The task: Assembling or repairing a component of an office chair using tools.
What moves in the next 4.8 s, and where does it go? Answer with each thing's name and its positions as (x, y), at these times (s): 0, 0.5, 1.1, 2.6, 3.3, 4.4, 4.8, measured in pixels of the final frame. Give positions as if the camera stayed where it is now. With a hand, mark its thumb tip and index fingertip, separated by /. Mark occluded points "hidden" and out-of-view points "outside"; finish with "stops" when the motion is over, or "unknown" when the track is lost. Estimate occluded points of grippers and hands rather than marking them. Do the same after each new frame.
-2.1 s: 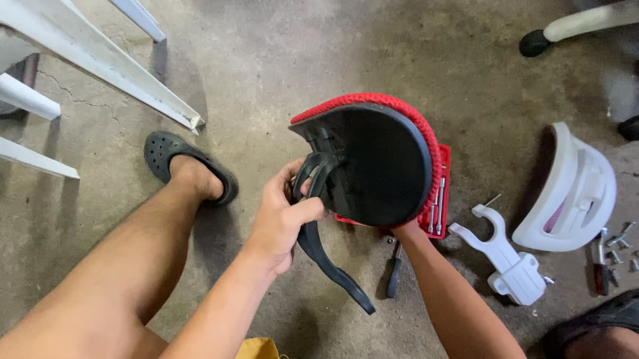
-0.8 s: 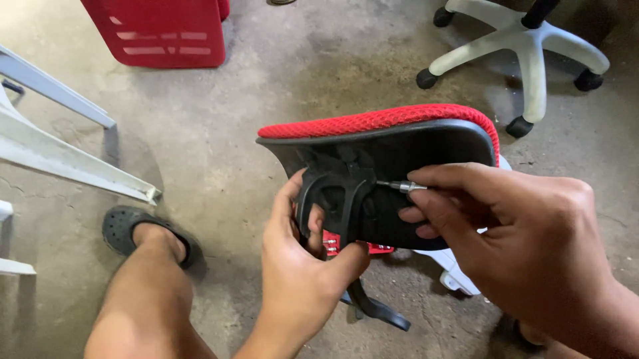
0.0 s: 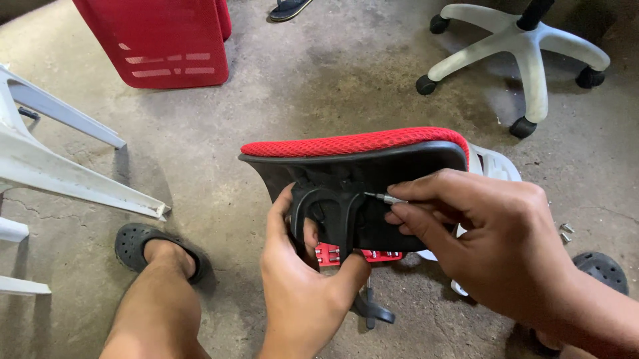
red and black chair headrest with bracket: (357, 187) (351, 190) (342, 190) (317, 201) (310, 197) (362, 185) (361, 189)
silver hex bit socket: (387, 198) (388, 199) (383, 200) hidden hidden (485, 221) (489, 230)
left hand: (360, 257)/(303, 189) (364, 259)/(301, 192) (365, 257)/(293, 185) (371, 261)/(340, 254) (362, 256)/(336, 258) (286, 203)/(307, 185) (284, 205)/(308, 186)
right hand: (404, 210)/(403, 192) (406, 205)/(399, 199) (396, 212)/(401, 197) (384, 211)/(388, 201) (391, 203)/(395, 194) (438, 229)/(442, 203) (437, 240)/(444, 211)

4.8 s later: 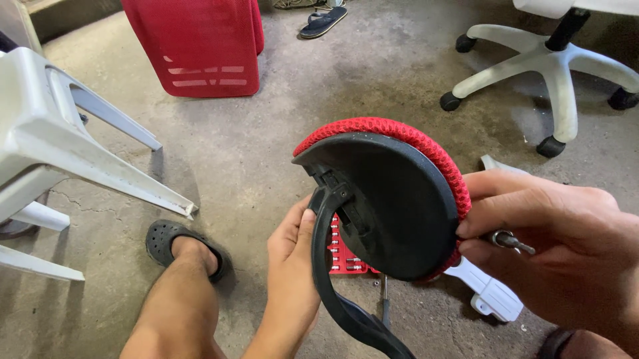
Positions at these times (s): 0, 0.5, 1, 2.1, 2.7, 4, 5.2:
red and black chair headrest with bracket: (384, 197) (345, 179) (335, 181) (347, 190) (354, 198) (340, 193) (316, 186)
silver hex bit socket: (509, 240) (458, 195) (415, 193) (400, 201) (389, 198) (383, 195) (354, 188)
black-handled socket driver: (385, 307) (385, 307) (385, 307) (385, 307) (385, 307) (385, 307) (518, 227)
left hand: (310, 210)/(332, 194) (303, 216)/(294, 188) (316, 220)/(299, 190) (319, 221)/(309, 188) (317, 220)/(319, 199) (319, 216)/(313, 196) (322, 223)/(274, 186)
right hand: (458, 248)/(465, 220) (448, 201)/(449, 176) (423, 208)/(426, 191) (409, 205)/(408, 193) (398, 207)/(399, 190) (392, 210)/(400, 193) (516, 255)/(497, 246)

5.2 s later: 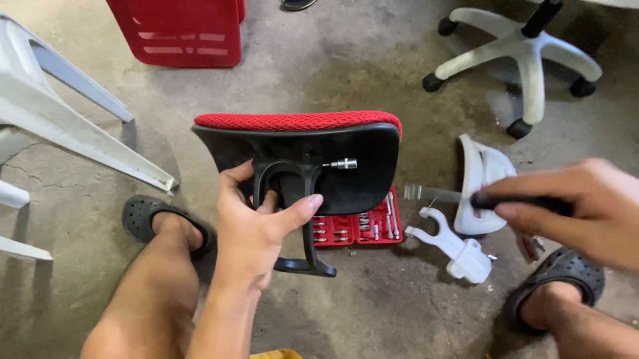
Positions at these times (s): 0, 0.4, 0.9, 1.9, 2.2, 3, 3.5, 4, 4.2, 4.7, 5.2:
red and black chair headrest with bracket: (305, 162) (336, 163) (338, 161) (326, 175) (332, 171) (327, 164) (329, 162) (322, 175) (328, 168) (321, 165) (320, 161)
silver hex bit socket: (343, 164) (363, 168) (372, 175) (359, 184) (366, 191) (355, 188) (349, 185) (343, 184) (343, 178) stops
black-handled socket driver: (494, 201) (472, 180) (469, 191) (430, 201) (438, 212) (421, 216) (409, 219) (401, 204) (411, 205) (397, 197) (399, 197)
left hand: (312, 198)/(260, 161) (323, 204)/(288, 160) (332, 208)/(287, 160) (323, 202)/(289, 171) (328, 209)/(294, 168) (319, 209)/(279, 162) (322, 193)/(306, 195) (314, 175)/(303, 199) (314, 168)/(306, 190) stops
right hand: (491, 228)/(473, 221) (470, 195)/(457, 166) (467, 205)/(457, 191) (425, 214)/(438, 198) (441, 200)/(438, 237) (415, 207)/(418, 250) (407, 207)/(415, 238) (391, 217)/(409, 204) (408, 178)/(394, 222) (391, 207)/(408, 206) (397, 203)/(403, 218)

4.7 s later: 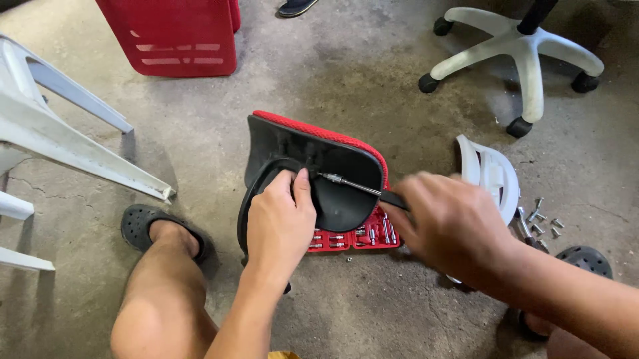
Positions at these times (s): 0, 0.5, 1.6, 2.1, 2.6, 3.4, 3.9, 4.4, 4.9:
red and black chair headrest with bracket: (318, 170) (317, 165) (324, 169) (323, 174) (330, 184) (330, 179) stops
silver hex bit socket: (332, 177) (336, 179) (342, 183) (344, 188) (345, 193) (348, 199) stops
black-handled socket driver: (393, 199) (397, 199) (407, 214) (404, 211) (405, 220) (409, 238) (411, 237) (414, 239) (408, 244)
left hand: (303, 171)/(301, 188) (308, 171)/(302, 191) (315, 175)/(305, 197) (317, 180)/(306, 203) (318, 183)/(309, 205) (322, 187)/(309, 209) stops
right hand: (388, 210)/(406, 208) (395, 205)/(402, 221) (405, 183)/(407, 242) (399, 228)/(412, 226) (402, 207)/(404, 243) (391, 223)/(398, 251) (401, 210)/(393, 245) (388, 235)/(397, 238) (397, 236)/(382, 235)

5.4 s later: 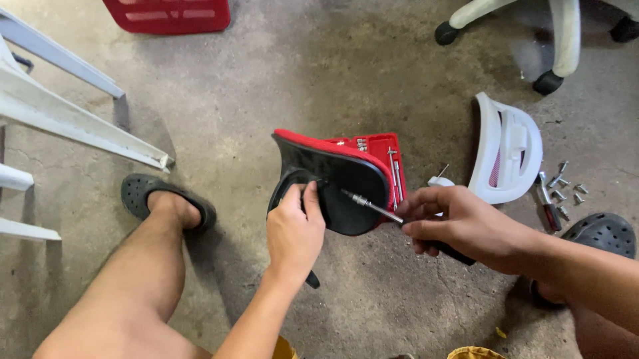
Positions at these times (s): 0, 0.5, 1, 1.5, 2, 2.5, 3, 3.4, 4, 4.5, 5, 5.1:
red and black chair headrest with bracket: (332, 179) (337, 180) (339, 175) (347, 177) (336, 185) (322, 201) (302, 228) (314, 242) (304, 240) stops
silver hex bit socket: (358, 198) (351, 191) (360, 194) (365, 193) (364, 195) (363, 200) (366, 213) (370, 220) (381, 208) (405, 209) stops
black-handled socket driver: (419, 229) (412, 222) (422, 226) (426, 225) (432, 227) (429, 229) (410, 222) (415, 224) (428, 218) (448, 223) stops
left hand: (313, 184)/(313, 192) (319, 186)/(319, 197) (332, 188)/(322, 202) (332, 184)/(326, 194) (300, 183)/(312, 207) (300, 198)/(303, 213) (301, 234)/(295, 240) (324, 254)/(315, 258) (368, 206)/(368, 205) (368, 225)/(371, 219) (360, 256)/(368, 249) (359, 254)/(370, 247)
right hand: (403, 229)/(402, 225) (399, 216)/(382, 212) (409, 207)/(384, 213) (405, 223)/(393, 213) (420, 221)/(400, 212) (424, 229)/(405, 219) (405, 230)/(390, 220) (408, 234)/(393, 223) (421, 225)/(410, 213) (445, 224)/(434, 219) (445, 219)/(434, 213) (444, 222)/(434, 214)

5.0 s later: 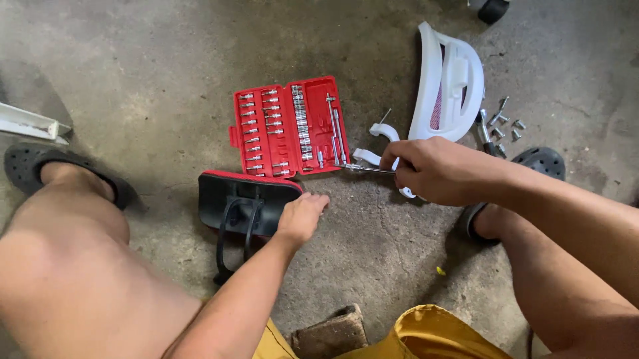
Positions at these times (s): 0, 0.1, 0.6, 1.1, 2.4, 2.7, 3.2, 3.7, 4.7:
red and black chair headrest with bracket: (248, 204) (248, 204) (255, 201) (256, 199) (271, 168) (224, 146) (219, 164) (268, 164) (68, 129)
silver hex bit socket: (353, 168) (352, 171) (322, 168) (300, 148) (326, 129) (304, 54) (292, 50) (285, 39) (311, 52)
black-handled socket driver: (396, 174) (395, 176) (365, 164) (345, 141) (396, 109) (387, 65) (370, 89) (358, 91) (380, 92)
left hand: (315, 215)/(323, 206) (314, 213)/(324, 205) (266, 212)/(218, 192) (237, 229)/(237, 194) (216, 173)/(234, 151) (178, 159)/(175, 135) (181, 164)/(166, 118) (210, 180)/(216, 181) (79, 160)/(69, 165)
right hand: (394, 175)/(384, 168) (394, 178)/(384, 169) (365, 169)/(353, 160) (349, 151)/(339, 141) (421, 121)/(405, 111) (402, 70)/(389, 70) (389, 98)/(365, 78) (363, 100)/(344, 89) (379, 103)/(369, 93)

